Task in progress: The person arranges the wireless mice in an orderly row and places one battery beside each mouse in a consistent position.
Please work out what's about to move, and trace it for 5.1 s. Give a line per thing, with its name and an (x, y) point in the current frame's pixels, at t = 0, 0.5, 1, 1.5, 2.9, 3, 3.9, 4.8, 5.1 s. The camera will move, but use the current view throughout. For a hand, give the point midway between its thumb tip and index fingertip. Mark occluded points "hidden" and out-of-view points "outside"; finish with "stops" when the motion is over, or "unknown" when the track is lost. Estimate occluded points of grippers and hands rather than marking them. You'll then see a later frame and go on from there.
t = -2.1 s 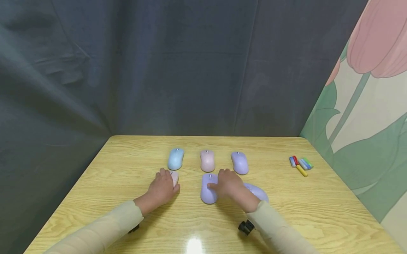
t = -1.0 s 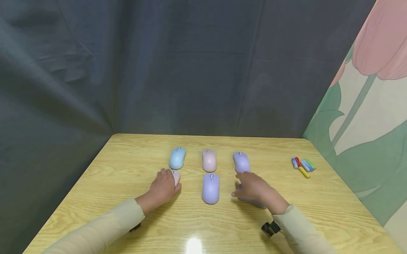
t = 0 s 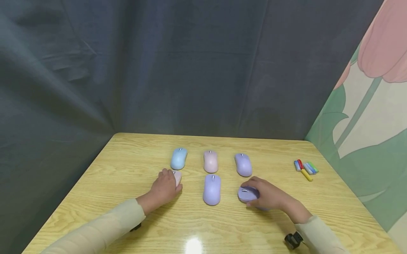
right hand: (248, 195) (248, 196) (249, 196) (250, 190) (256, 187) stops

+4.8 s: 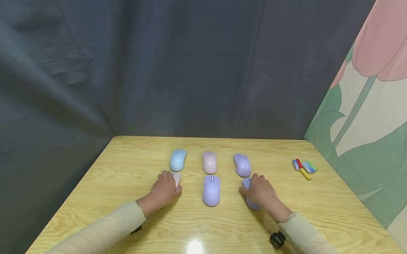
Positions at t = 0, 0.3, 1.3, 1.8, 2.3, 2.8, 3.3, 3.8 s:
right hand: (253, 187) (253, 185) (274, 170) (301, 169) (324, 165) stops

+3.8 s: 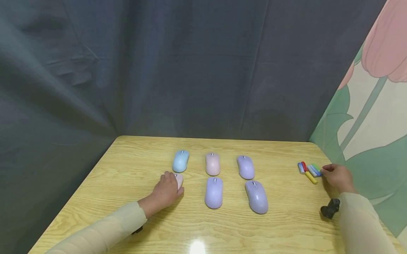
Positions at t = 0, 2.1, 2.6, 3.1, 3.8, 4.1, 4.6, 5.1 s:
green battery: (318, 169) hidden hidden (315, 168) (290, 165) (281, 164) (266, 162) (250, 160)

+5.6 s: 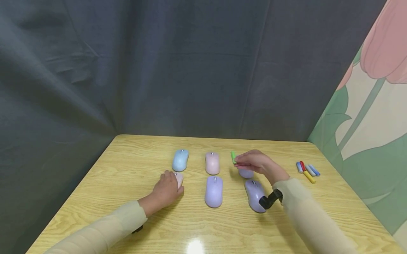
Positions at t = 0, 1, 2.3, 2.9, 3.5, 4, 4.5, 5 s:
green battery: (234, 157) (203, 155) (190, 164) stops
right hand: (240, 160) (208, 159) (196, 165) stops

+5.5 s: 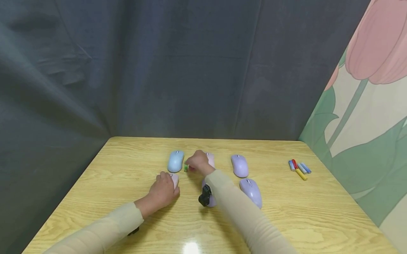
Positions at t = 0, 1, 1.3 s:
right hand: (193, 164) (208, 155) (220, 153)

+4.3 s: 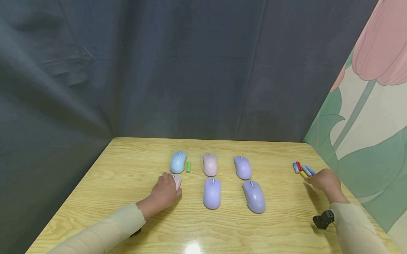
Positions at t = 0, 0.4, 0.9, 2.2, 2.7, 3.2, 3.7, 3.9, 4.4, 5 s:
yellow battery: (305, 176) (305, 176) (305, 176) (304, 177) (297, 176) (290, 175) (282, 169) (279, 168) (271, 165) (258, 161)

